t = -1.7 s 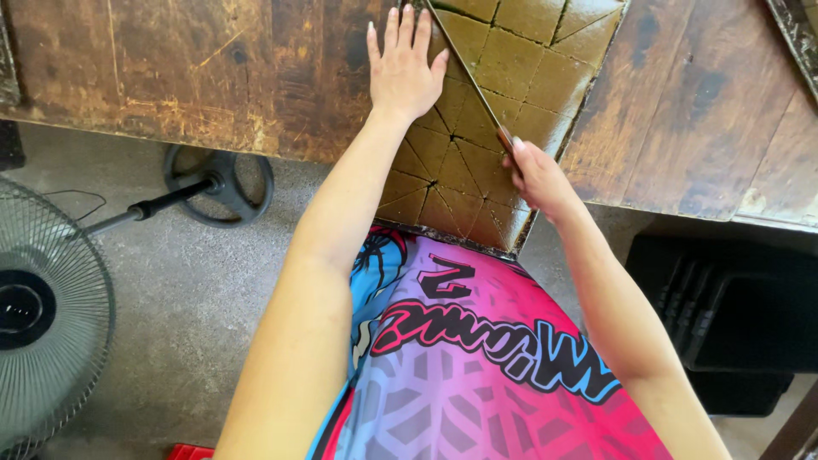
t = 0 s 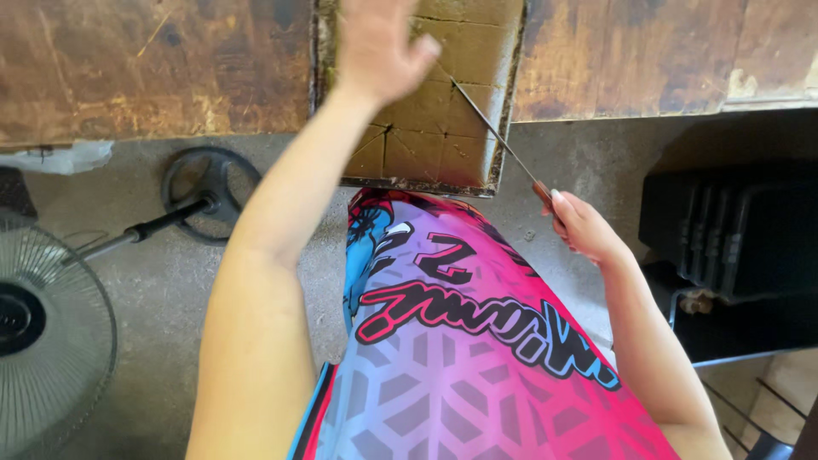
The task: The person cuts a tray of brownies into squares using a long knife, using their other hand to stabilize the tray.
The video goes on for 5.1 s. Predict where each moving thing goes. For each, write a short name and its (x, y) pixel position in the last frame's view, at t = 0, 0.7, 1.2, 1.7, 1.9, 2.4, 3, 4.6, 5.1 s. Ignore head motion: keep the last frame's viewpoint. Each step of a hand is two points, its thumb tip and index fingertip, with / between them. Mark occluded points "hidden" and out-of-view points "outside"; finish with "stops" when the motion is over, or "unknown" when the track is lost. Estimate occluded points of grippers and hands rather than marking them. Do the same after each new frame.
long knife with wooden handle: (506, 148) (557, 224) (501, 81) outside outside outside outside (493, 32) (512, 70)
left hand: (426, 47)/outside (486, 152)/(494, 112) outside outside outside outside outside unknown
right hand: (554, 192)/(544, 214) (607, 270)/(590, 286) (556, 144)/(536, 167) outside/(505, 31) outside/(503, 32) (513, 6)/(500, 41) (498, 3)/(493, 38) (548, 91)/(541, 119) (571, 133)/(563, 157)

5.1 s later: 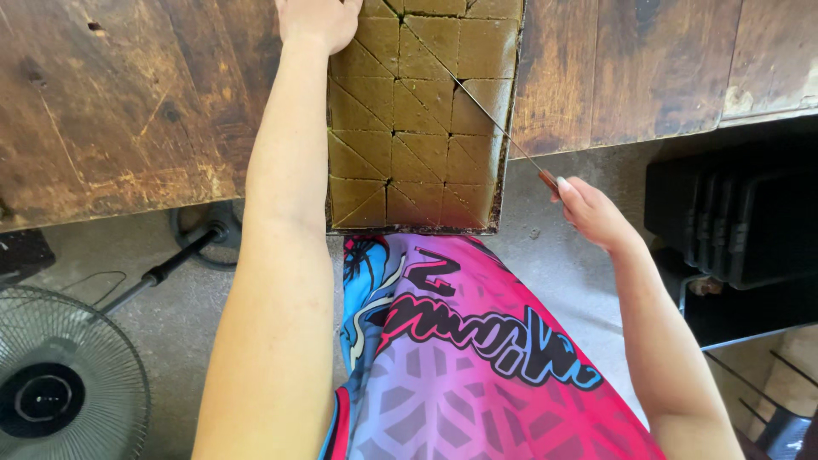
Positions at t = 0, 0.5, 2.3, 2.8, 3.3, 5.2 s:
long knife with wooden handle: (493, 121) (495, 127) (500, 17) (534, 23) (487, 19) (469, 35)
right hand: (556, 179)/(552, 199) (548, 178)/(542, 199) (547, 62)/(527, 91) (566, 78)/(540, 100) (536, 69)/(520, 98) (516, 84)/(511, 112)

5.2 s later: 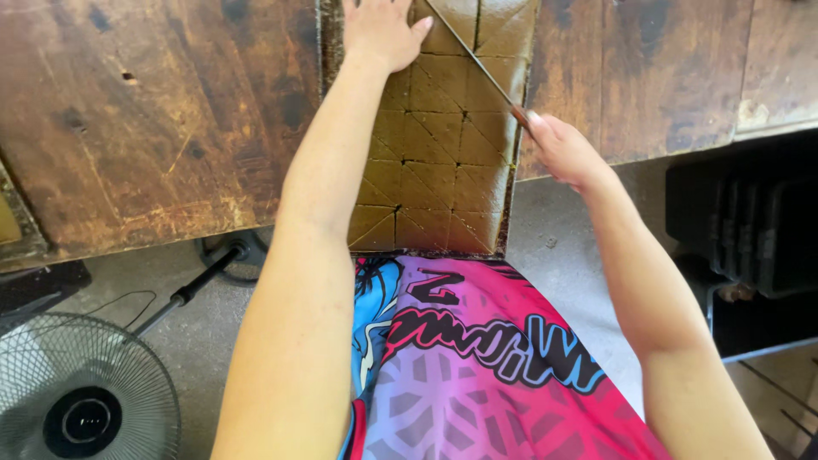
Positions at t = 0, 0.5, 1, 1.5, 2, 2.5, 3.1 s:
long knife with wooden handle: (484, 72) (494, 70) (520, 99) (503, 80) (504, 80) (502, 79) (572, 205)
right hand: (534, 118)/(529, 143) (542, 112)/(541, 136) (571, 142)/(565, 164) (560, 131)/(557, 153) (564, 133)/(556, 154) (554, 127)/(548, 145) (614, 267)/(592, 280)

